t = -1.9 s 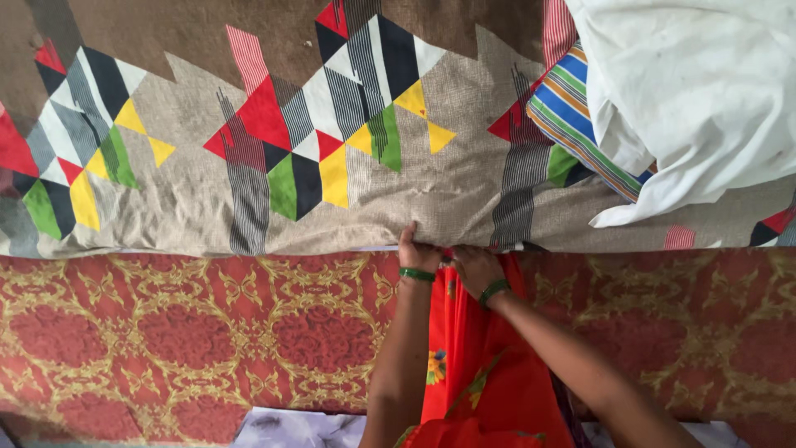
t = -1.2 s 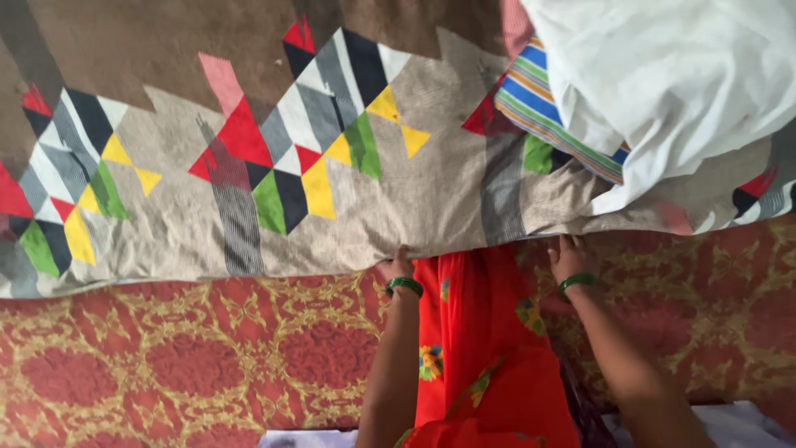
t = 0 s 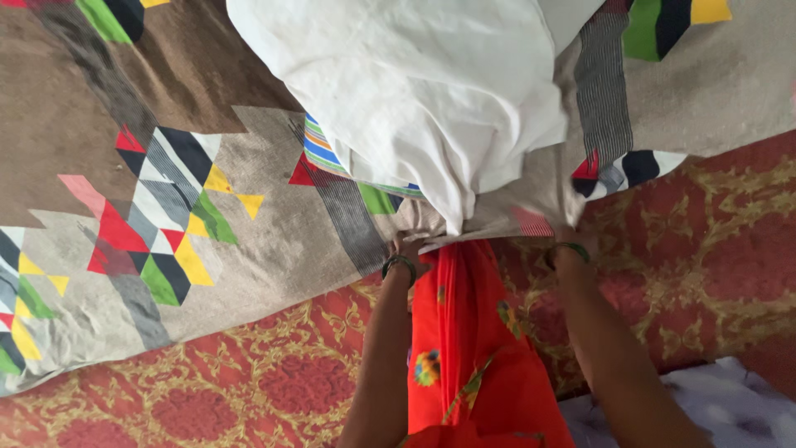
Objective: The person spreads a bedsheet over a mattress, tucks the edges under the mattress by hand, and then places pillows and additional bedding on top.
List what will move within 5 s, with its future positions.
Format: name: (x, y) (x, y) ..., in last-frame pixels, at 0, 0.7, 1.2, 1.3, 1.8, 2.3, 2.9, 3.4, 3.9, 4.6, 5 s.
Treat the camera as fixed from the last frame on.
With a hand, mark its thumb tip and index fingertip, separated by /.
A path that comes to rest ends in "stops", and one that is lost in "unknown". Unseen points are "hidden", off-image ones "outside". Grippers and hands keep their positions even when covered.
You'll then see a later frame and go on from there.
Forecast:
brown geometric-patterned bedsheet: (249, 187) (218, 168) (227, 165) (225, 165) (242, 143) (242, 143) (242, 143) (242, 143) (242, 143) (399, 144) (414, 132)
white pillow with loose white cover: (417, 87) (459, 22) (474, 12) (478, 12) (543, 46) (610, 51) outside outside outside hidden hidden
blue striped pillow: (323, 152) (323, 152) (323, 152) (323, 152) outside outside (433, 64) (452, 55) outside hidden hidden
crumpled white pillowcase: hidden hidden hidden hidden (329, 28) (326, 59) (352, 82) (343, 71) outside hidden hidden
left hand: (432, 268)/(425, 239) (410, 247)/(396, 228) (406, 264)/(395, 248) (403, 250)/(389, 234) (366, 170)/(365, 169) (372, 170)/(387, 159) (376, 158)/(378, 159) (377, 154)/(383, 143) outside (480, 237)/(481, 226) (496, 265)/(496, 252)
right hand: (560, 221)/(569, 219) (482, 75)/(511, 48) (497, 97)/(518, 86) (500, 99)/(506, 95) (602, 141)/(635, 105) (695, 105)/(729, 65) outside (527, 97)/(569, 35) (532, 95)/(577, 28) (539, 94)/(574, 39) (638, 169)/(648, 180)

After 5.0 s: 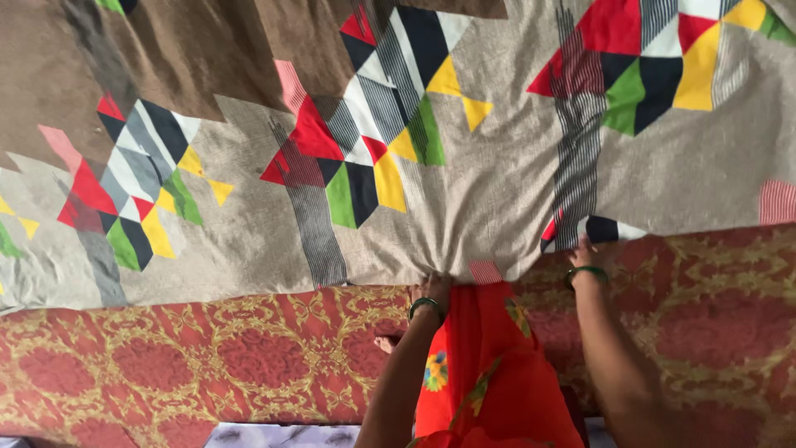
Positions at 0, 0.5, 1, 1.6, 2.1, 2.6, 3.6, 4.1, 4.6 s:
brown geometric-patterned bedsheet: (398, 143) (412, 148) (432, 157) (417, 158) (443, 146) (443, 144) (449, 137) (439, 118) (461, 109)
left hand: (445, 292)/(449, 279) (450, 293)/(445, 278) (448, 221)/(452, 223) (433, 228)/(442, 222) (469, 214)/(488, 211) (467, 220)/(470, 204) (602, 202)/(574, 177) (590, 202)/(586, 195) (646, 171)/(635, 159)
right hand: (597, 229)/(607, 241) (646, 263)/(655, 270) (571, 250)/(577, 243) (571, 196)/(576, 174) (674, 206)/(676, 203) (752, 184)/(744, 168) (670, 151)/(731, 124) (728, 174)/(779, 162) (716, 168)/(764, 156)

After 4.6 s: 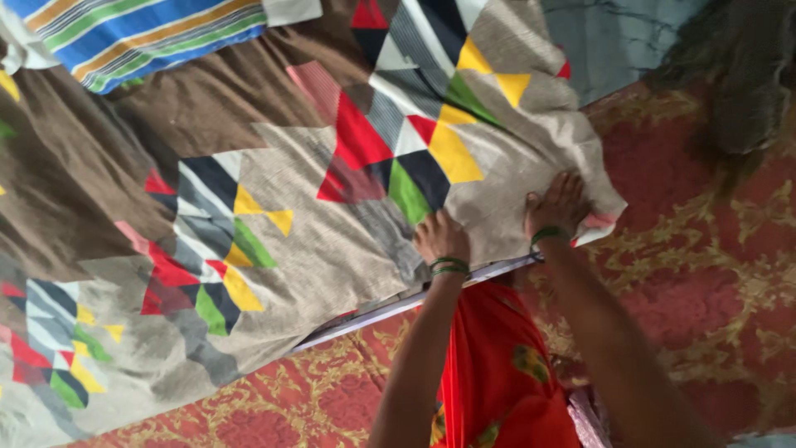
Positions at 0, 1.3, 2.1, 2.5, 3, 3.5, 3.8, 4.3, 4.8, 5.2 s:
brown geometric-patterned bedsheet: (311, 193) (340, 174) (378, 104) (402, 80) (407, 104) (418, 113) (411, 134) (418, 113) (422, 108) (426, 107)
left hand: (454, 222)/(444, 213) (539, 154)/(465, 149) (494, 155)/(472, 135) (491, 155)/(465, 132) (480, 224)/(492, 233) (499, 201)/(499, 206) (489, 238)/(488, 237) (462, 254)/(472, 237) (474, 242)/(490, 240) (521, 206)/(517, 220)
right hand: (529, 195)/(568, 173) (469, 124)/(431, 112) (479, 112)/(438, 105) (489, 99)/(448, 95) (495, 113)/(480, 107) (507, 205)/(484, 191) (515, 171)/(511, 167) (541, 219)/(536, 209) (541, 219)/(539, 216) (542, 164)/(523, 171)

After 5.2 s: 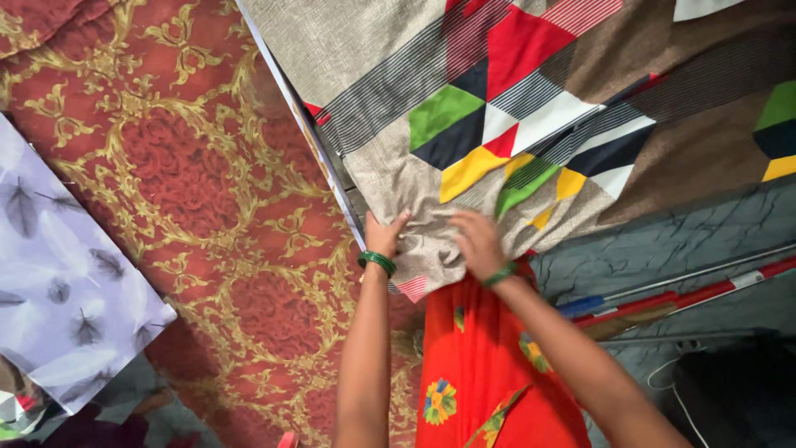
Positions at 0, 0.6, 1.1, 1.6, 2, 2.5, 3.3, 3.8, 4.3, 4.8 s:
brown geometric-patterned bedsheet: (522, 124) (542, 129) (531, 135) (529, 136) (520, 146) (515, 143) (524, 142) (531, 140) (524, 126) (503, 114)
left hand: (404, 214)/(384, 208) (390, 233)/(369, 231) (411, 298)/(412, 295) (406, 237)/(371, 232) (419, 238)/(414, 223) (394, 250)/(375, 249) (389, 254)/(371, 252) (535, 253)/(527, 224) (515, 260)/(513, 254) (472, 195)/(488, 191)
right hand: (457, 238)/(452, 223) (525, 258)/(525, 250) (522, 277)/(520, 276) (498, 297)/(497, 285) (422, 300)/(411, 280) (433, 302)/(438, 267) (494, 282)/(495, 263) (565, 240)/(569, 221) (589, 276)/(587, 274) (561, 220)/(554, 214)

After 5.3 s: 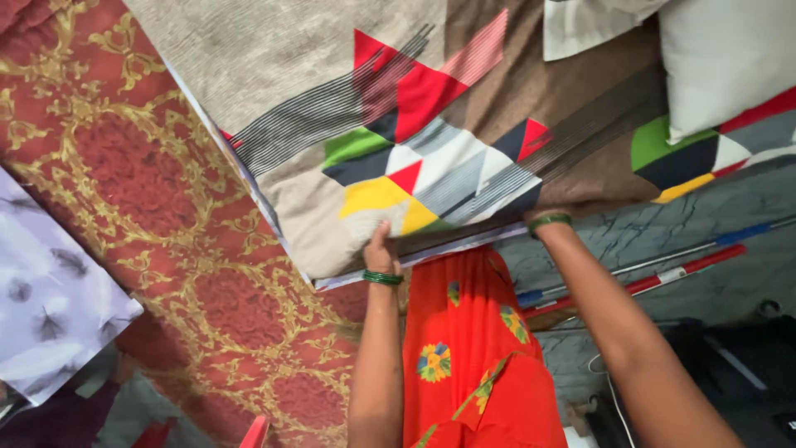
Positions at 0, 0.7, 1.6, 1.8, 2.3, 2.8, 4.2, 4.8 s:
brown geometric-patterned bedsheet: (423, 118) (419, 118) (520, 124) (515, 123) (516, 117) (484, 111) (486, 112) outside
left hand: (386, 224)/(385, 212) (404, 230)/(418, 239) (552, 238)/(551, 230) (522, 270)/(518, 267) (522, 174)/(530, 179) (530, 171)/(539, 163) (608, 184)/(570, 164) (778, 136)/(775, 121)
right hand: (512, 194)/(522, 174) (536, 195)/(544, 167) (711, 177)/(713, 167) (724, 182)/(721, 180) (618, 230)/(611, 218) (682, 143)/(689, 130) (693, 142)/(693, 133) outside

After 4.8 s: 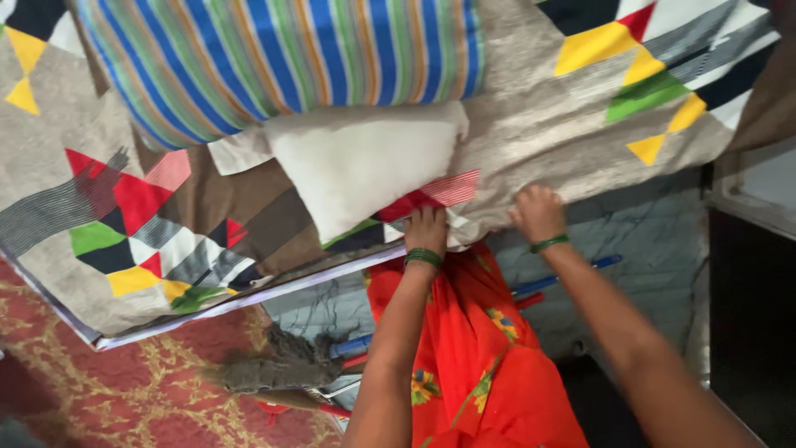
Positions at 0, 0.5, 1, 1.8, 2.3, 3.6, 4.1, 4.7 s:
brown geometric-patterned bedsheet: (498, 137) (504, 134) (507, 127) (553, 84) (570, 64) outside stops
left hand: (444, 225)/(440, 213) (406, 199)/(426, 210) (424, 207)/(419, 204) (578, 188)/(548, 154) (575, 175)/(541, 152) (471, 190)/(465, 152) (483, 141)/(452, 109) (510, 91)/(479, 92)
right hand: (509, 212)/(519, 198) (590, 137)/(583, 141) (661, 127)/(656, 111) (753, 92)/(789, 94) outside (644, 137)/(672, 88) (700, 21)/outside outside

